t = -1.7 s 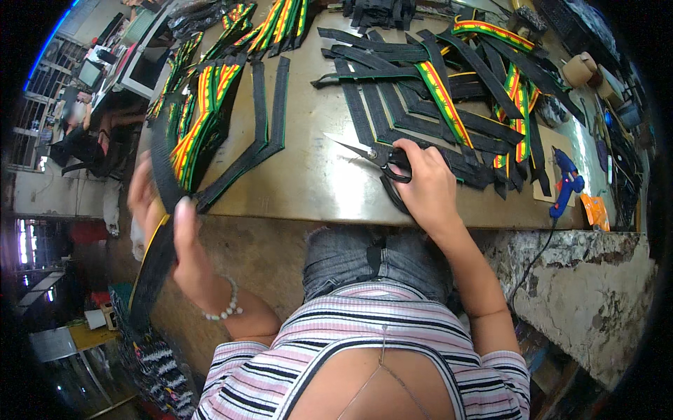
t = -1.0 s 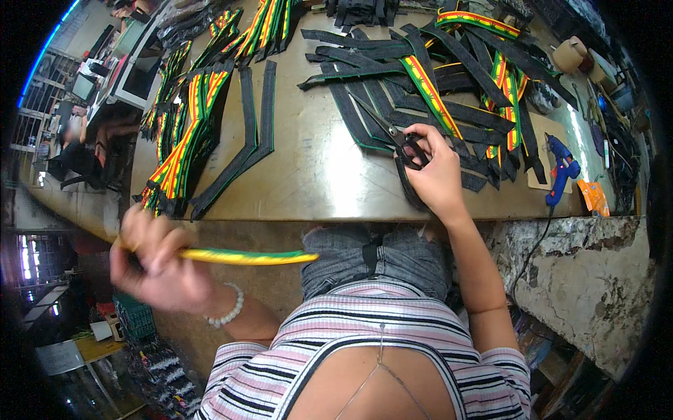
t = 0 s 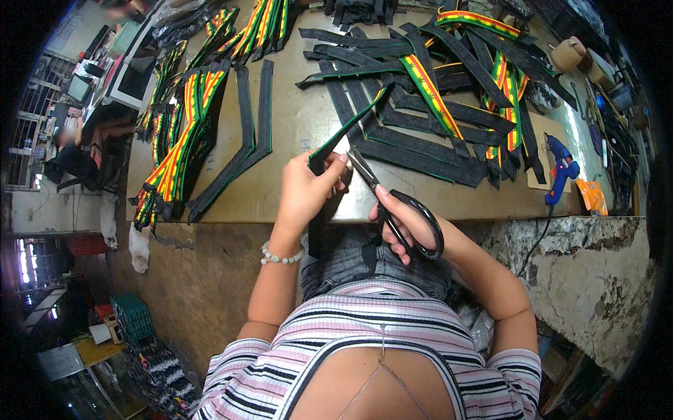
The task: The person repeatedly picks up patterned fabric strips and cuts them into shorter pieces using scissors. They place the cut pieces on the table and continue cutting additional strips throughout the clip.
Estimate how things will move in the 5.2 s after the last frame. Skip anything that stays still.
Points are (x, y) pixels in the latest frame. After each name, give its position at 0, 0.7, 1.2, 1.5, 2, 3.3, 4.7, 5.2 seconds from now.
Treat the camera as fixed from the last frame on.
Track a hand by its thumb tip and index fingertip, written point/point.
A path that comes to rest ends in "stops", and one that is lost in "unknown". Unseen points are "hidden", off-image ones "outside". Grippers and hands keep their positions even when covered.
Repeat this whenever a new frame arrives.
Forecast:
black-handled scissors: (384, 197) (416, 189) (400, 180) (401, 180) (388, 140) (492, 183) (445, 169) (473, 201)
black V-shaped fabric strip: (319, 163) (335, 136) (330, 143) (338, 173) (322, 178) (306, 140) (311, 139) (258, 135)
black V-shaped fabric strip: (248, 147) (248, 147) (248, 147) (248, 147) (248, 147) (248, 147) (276, 164) (244, 101)
black V-shaped fabric strip: (264, 149) (264, 149) (264, 149) (264, 149) (264, 149) (264, 149) (290, 159) (261, 100)
left hand: (344, 158)/(341, 165) (361, 132)/(361, 133) (341, 139)/(356, 135) (329, 140)/(353, 130) (311, 159)/(329, 147) (318, 142)/(357, 153) (287, 179)/(261, 172) (300, 150)/(267, 112)
right hand: (381, 187)/(374, 221) (400, 217)/(426, 194) (390, 203)/(417, 181) (383, 202)/(407, 170) (384, 158)/(397, 128) (472, 181)/(465, 167) (431, 190)/(453, 159) (451, 220)/(479, 183)

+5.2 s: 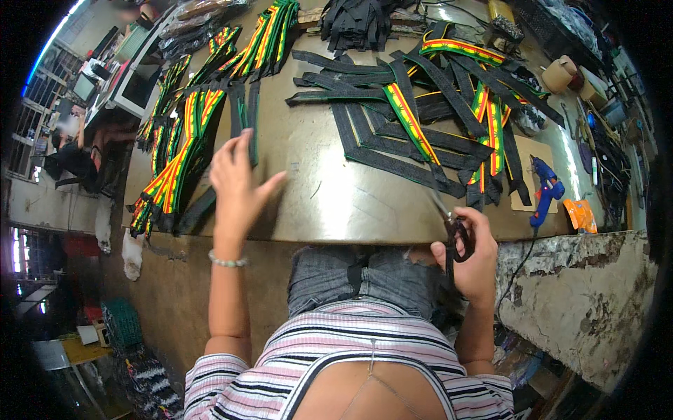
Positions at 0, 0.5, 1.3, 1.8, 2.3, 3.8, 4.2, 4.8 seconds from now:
black-handled scissors: (452, 224) (458, 229) (359, 199) (353, 204) (351, 214) (397, 222) (367, 195) (357, 195)
black V-shaped fabric strip: (352, 154) (355, 136) (290, 191) (286, 194) (296, 192) (240, 168) stops
black V-shaped fabric strip: (368, 141) (368, 141) (311, 169) (305, 171) (317, 173) hidden hidden hidden
black V-shaped fabric strip: hidden hidden hidden hidden hidden (347, 149) (293, 179) (291, 189)
left hand: (289, 172)/(260, 134) (361, 112)/(370, 118) (300, 167)/(314, 158) (291, 168)/(317, 153) (277, 176)/(333, 152) (333, 139)/(337, 148) (282, 166)/(303, 146) (282, 184)/(295, 155)
right hand: (429, 242)/(459, 207) (425, 246)/(455, 233) (342, 223)/(389, 209) (336, 221)/(374, 214) (338, 240)/(379, 222) (369, 250)/(406, 224) (348, 218)/(390, 202) (341, 218)/(386, 206)

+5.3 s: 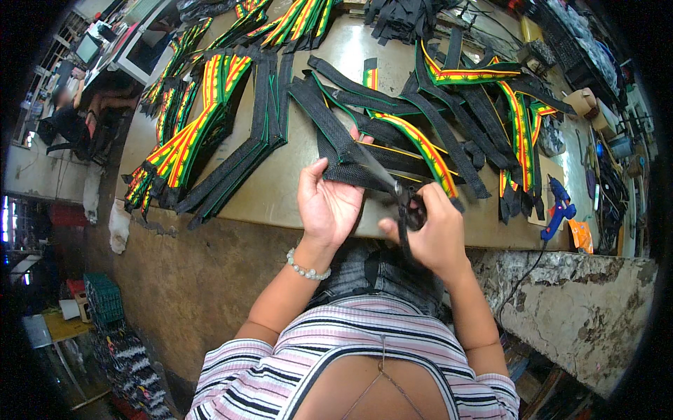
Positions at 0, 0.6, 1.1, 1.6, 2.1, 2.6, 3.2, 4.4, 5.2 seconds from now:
black-handled scissors: (400, 192) (389, 205) (402, 237) (444, 224) (441, 192) (419, 186) (419, 190) (392, 182) (462, 153)
black V-shaped fabric strip: (336, 171) (344, 175) (197, 133) hidden hidden hidden hidden hidden hidden
black V-shaped fabric strip: (350, 150) (357, 160) (189, 105) hidden hidden hidden hidden hidden hidden
black V-shaped fabric strip: hidden hidden (363, 156) (363, 156) (367, 136) (352, 159) (350, 165) (356, 188) (424, 215)
yellow, red and green patterned strip: (405, 128) (405, 128) (405, 128) (405, 128) (398, 124) (377, 142) (371, 149) (365, 152) (392, 178)
left hand: (320, 158)/(349, 130) (309, 144)/(357, 130) (168, 156)/(176, 124) (331, 155)/(352, 158) (373, 137)/(377, 128) (362, 167)/(370, 139) (361, 174)/(368, 131) (364, 186)/(373, 174) (411, 220)/(389, 227)
right hand: (377, 223)/(420, 211) (373, 229)/(414, 224) (391, 257)/(420, 247) (415, 247)/(447, 230) (424, 188)/(452, 199) (406, 197)/(444, 200) (403, 213)/(437, 201) (383, 216)/(407, 183) (452, 156)/(443, 163)

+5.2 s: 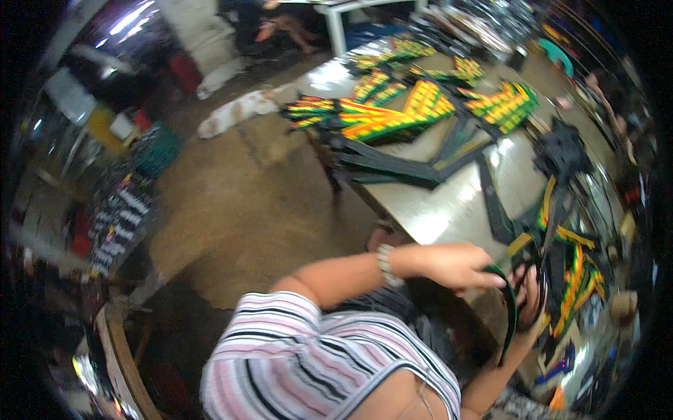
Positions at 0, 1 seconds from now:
black V-shaped fabric strip: (505, 289) (448, 180)
yellow, red and green patterned strip: (517, 247) (485, 183)
left hand: (500, 284)/(476, 285) (433, 156)/(464, 182)

